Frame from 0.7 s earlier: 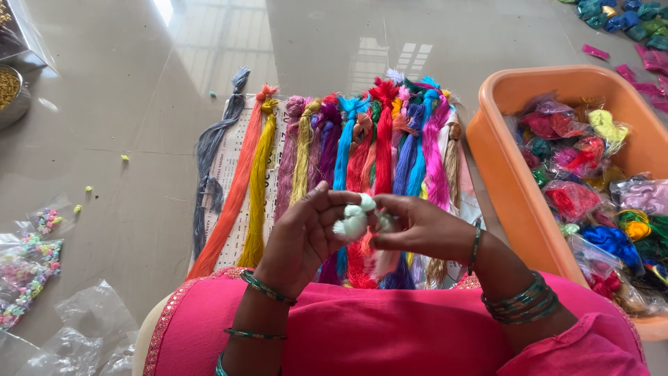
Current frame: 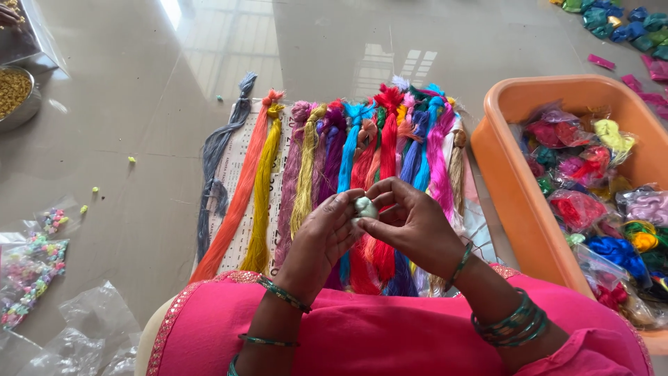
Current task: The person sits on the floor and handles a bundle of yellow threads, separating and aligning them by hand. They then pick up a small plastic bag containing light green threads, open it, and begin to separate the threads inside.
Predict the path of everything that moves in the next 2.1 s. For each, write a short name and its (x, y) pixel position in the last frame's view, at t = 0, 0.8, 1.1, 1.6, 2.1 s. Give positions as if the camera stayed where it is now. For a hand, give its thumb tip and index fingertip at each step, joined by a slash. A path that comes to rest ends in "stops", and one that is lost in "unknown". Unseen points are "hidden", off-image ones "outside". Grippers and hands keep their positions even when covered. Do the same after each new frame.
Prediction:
light green thread bundle: (364, 209) (360, 215) (367, 220) (365, 218) (364, 225)
left hand: (337, 198)/(363, 195) (358, 218)/(348, 213) (357, 216)/(356, 219) (361, 220)/(353, 221) (361, 226)/(348, 225)
right hand: (365, 223)/(366, 198) (373, 219)/(359, 204) (381, 207)/(361, 206) (372, 223)/(360, 210) (372, 240)/(369, 218)

